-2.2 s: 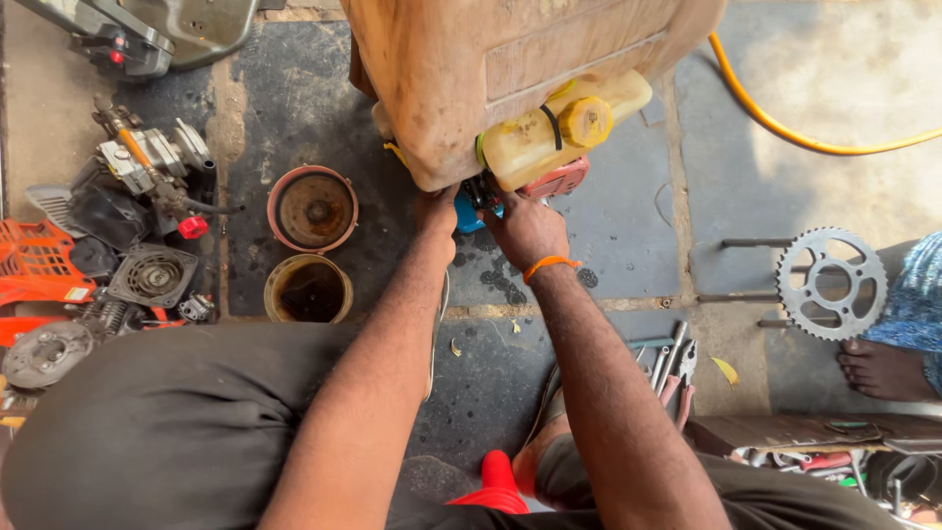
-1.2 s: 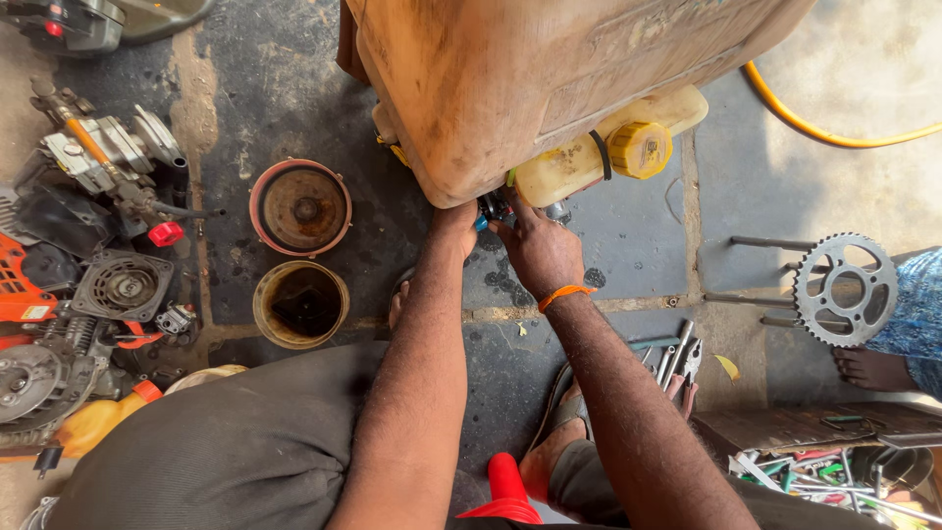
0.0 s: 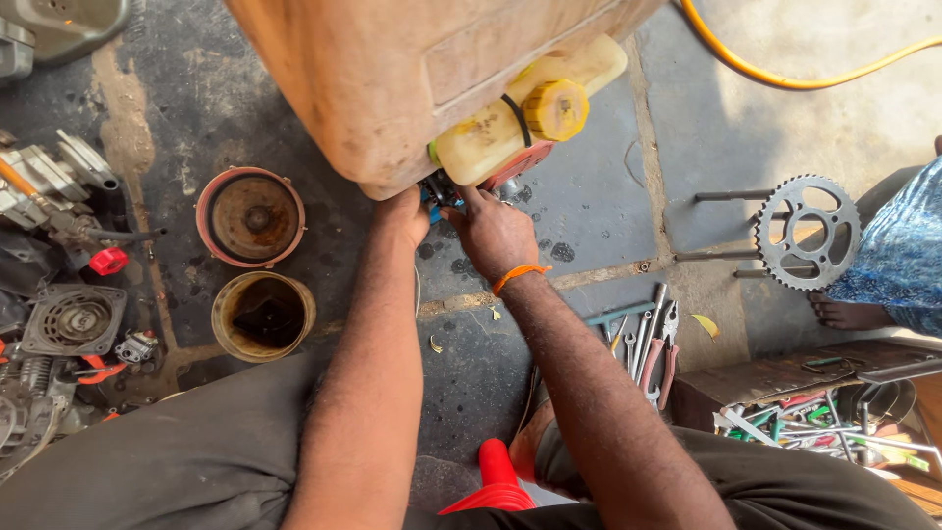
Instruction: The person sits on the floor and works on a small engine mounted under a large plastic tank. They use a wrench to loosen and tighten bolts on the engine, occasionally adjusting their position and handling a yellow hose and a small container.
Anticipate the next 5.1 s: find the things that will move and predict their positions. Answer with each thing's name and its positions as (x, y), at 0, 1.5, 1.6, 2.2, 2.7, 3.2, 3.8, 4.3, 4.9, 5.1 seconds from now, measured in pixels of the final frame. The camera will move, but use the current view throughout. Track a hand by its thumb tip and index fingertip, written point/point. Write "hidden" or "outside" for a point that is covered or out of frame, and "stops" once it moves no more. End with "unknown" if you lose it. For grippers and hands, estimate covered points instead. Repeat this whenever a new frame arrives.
left hand: (410, 160)/(405, 159) (421, 158)/(419, 156) (419, 159)/(418, 157) (427, 158)/(422, 151) (462, 176)/(421, 152) (459, 175)/(430, 164) (457, 174)/(429, 171) (438, 166)/(422, 161) (421, 151)/(427, 145) (424, 141)/(428, 136)
right hand: (443, 212)/(459, 179) (444, 214)/(455, 166) (444, 213)/(455, 166) (450, 201)/(456, 166) (473, 189)/(454, 156) (474, 196)/(458, 153) (474, 201)/(459, 155) (491, 227)/(493, 190) (810, 380)/(831, 318) (837, 359)/(854, 316)

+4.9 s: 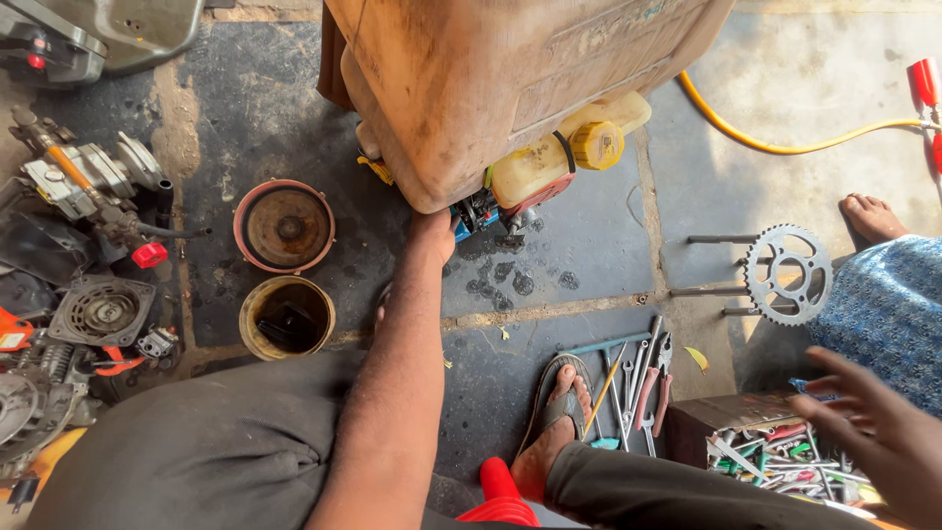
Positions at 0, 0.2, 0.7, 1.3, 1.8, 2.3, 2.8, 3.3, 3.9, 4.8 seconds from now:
thin black control cable: hidden hidden hidden hidden hidden hidden (398, 228) (413, 199) (408, 196) (401, 191)
left hand: (445, 181)/(449, 176) (449, 171)/(450, 168) (449, 173)/(447, 164) (457, 164)/(450, 158) (453, 177)/(450, 173) (445, 168)/(448, 174) (374, 248)/(378, 253) (410, 194)/(424, 199) (413, 176)/(423, 175) (410, 178)/(407, 179)
right hand: (794, 403)/(809, 350) (815, 386)/(829, 350) (812, 392)/(825, 354) (819, 391)/(832, 353) (799, 384)/(817, 346) (736, 411)/(745, 357) (753, 393)/(765, 322) (773, 403)/(776, 333) (805, 396)/(820, 352) (806, 400)/(817, 362)

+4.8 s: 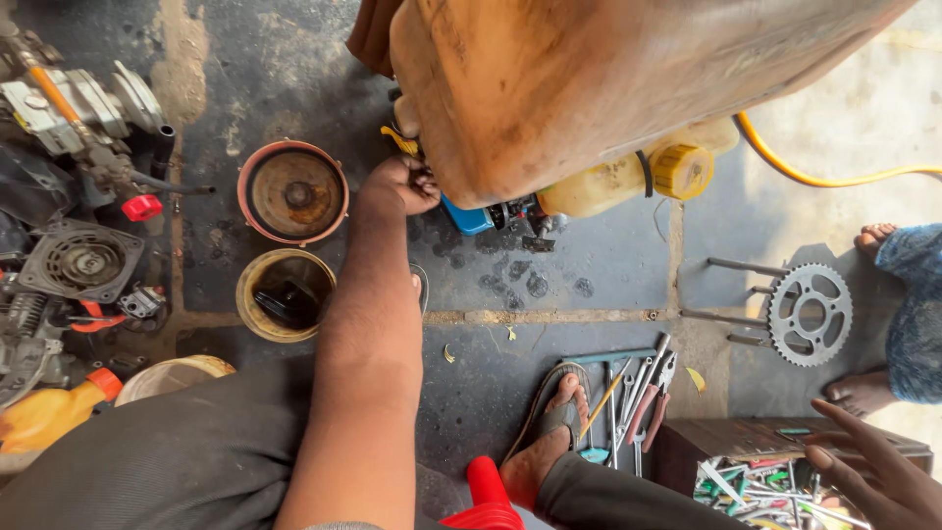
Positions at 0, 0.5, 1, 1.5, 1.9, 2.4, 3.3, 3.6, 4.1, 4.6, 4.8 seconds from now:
thin black control cable: (421, 171) (415, 178) (425, 195) (451, 203) (463, 218) hidden hidden hidden hidden hidden hidden
left hand: (432, 158)/(430, 158) (415, 157)/(410, 170) (438, 207)/(407, 187) (466, 187)/(466, 193) (472, 197)/(474, 206) (468, 203)/(477, 208) (454, 195)/(457, 197) (452, 195)/(447, 201) (450, 165)/(462, 169) (439, 173)/(455, 165) (439, 174)/(455, 163)
right hand: (807, 444)/(820, 405) (808, 432)/(821, 393) (789, 454)/(804, 400) (747, 454)/(772, 401) (668, 434)/(666, 365) (477, 247)/(475, 200) (457, 235)/(459, 234) (465, 321)/(467, 305) (725, 455)/(727, 377) (771, 469)/(799, 408) (766, 466)/(798, 411)

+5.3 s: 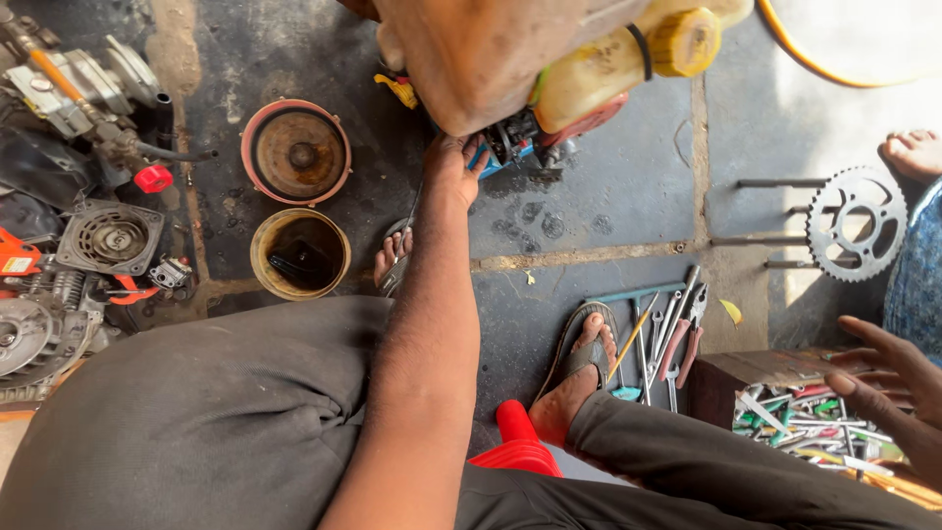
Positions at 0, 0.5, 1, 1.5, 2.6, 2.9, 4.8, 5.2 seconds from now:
backpack sprayer with large beige tank and engine: (530, 59) (530, 59) (530, 59) (530, 59) (557, 15) (564, 3) (647, 131) (619, 110)
thin black control cable: hidden (423, 180) (424, 178) (424, 175) (428, 161) hidden hidden hidden
left hand: (457, 112)/(461, 108) (473, 123)/(473, 113) (470, 125)/(471, 133) (462, 112)/(469, 116) unknown
right hand: (821, 379)/(856, 328) (780, 369)/(808, 315) (789, 371)/(813, 318) (788, 375)/(813, 320) (768, 388)/(789, 299) (770, 429)/(785, 318) (539, 219)/(530, 213) (544, 220)/(539, 221)

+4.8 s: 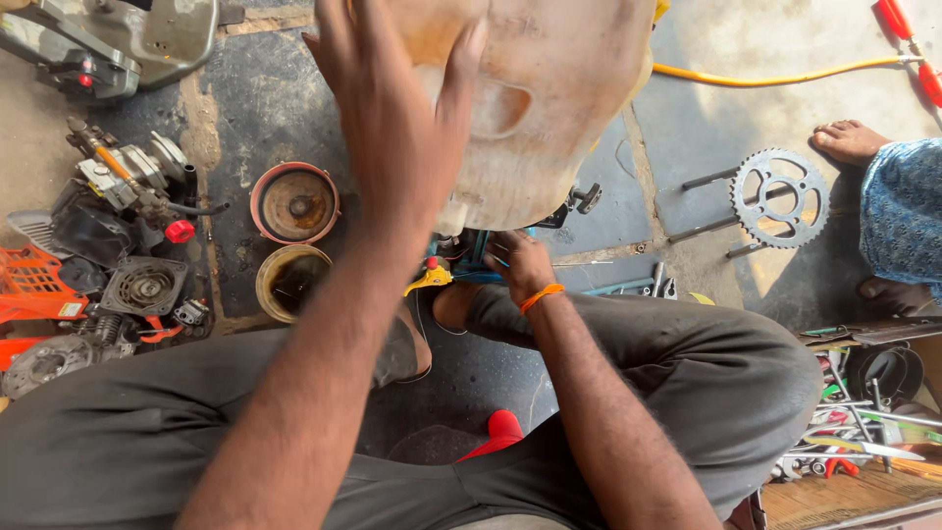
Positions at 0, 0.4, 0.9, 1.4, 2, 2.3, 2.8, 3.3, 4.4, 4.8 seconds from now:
backpack sprayer with large beige tank and engine: (523, 118) (496, 112) stops
left hand: (473, 30)/outside (490, 260)/(473, 231) (499, 250)/(495, 231) (501, 242)/(496, 234) (504, 248)/(496, 230) (502, 251)/(498, 228) (505, 248)/(496, 234) (504, 249)/(501, 234) (505, 245)/(487, 239) (506, 245)/(489, 236)
right hand: (502, 233)/(494, 230) (505, 232)/(502, 234) (509, 232)/(509, 242) (518, 235)/(509, 233) (515, 232)/(499, 229) (507, 230)/(493, 223) (537, 245)/(542, 256) (527, 242)/(528, 240) (521, 243)/(515, 242) (519, 238)/(518, 243)

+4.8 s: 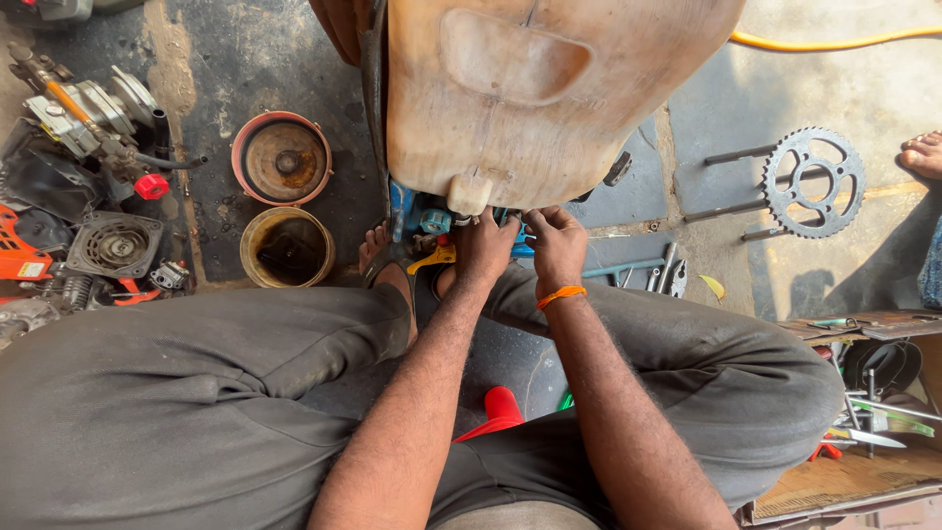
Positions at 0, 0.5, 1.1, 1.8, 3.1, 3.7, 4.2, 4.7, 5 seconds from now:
left hand: (515, 215)/(496, 204) (514, 214)/(489, 200) (529, 207)/(515, 192) (516, 209)/(498, 201) (526, 207)/(521, 187) (524, 212)/(510, 196) (520, 210)/(499, 197) (519, 218)/(502, 206) (522, 217)/(499, 199)
right hand: (530, 209)/(528, 214) (521, 198)/(533, 204) (538, 202)/(534, 203) (534, 200)/(543, 200) (544, 194)/(548, 196) (545, 215)/(535, 221) (536, 210)/(534, 214) (535, 200)/(533, 206) (536, 204)/(530, 214)

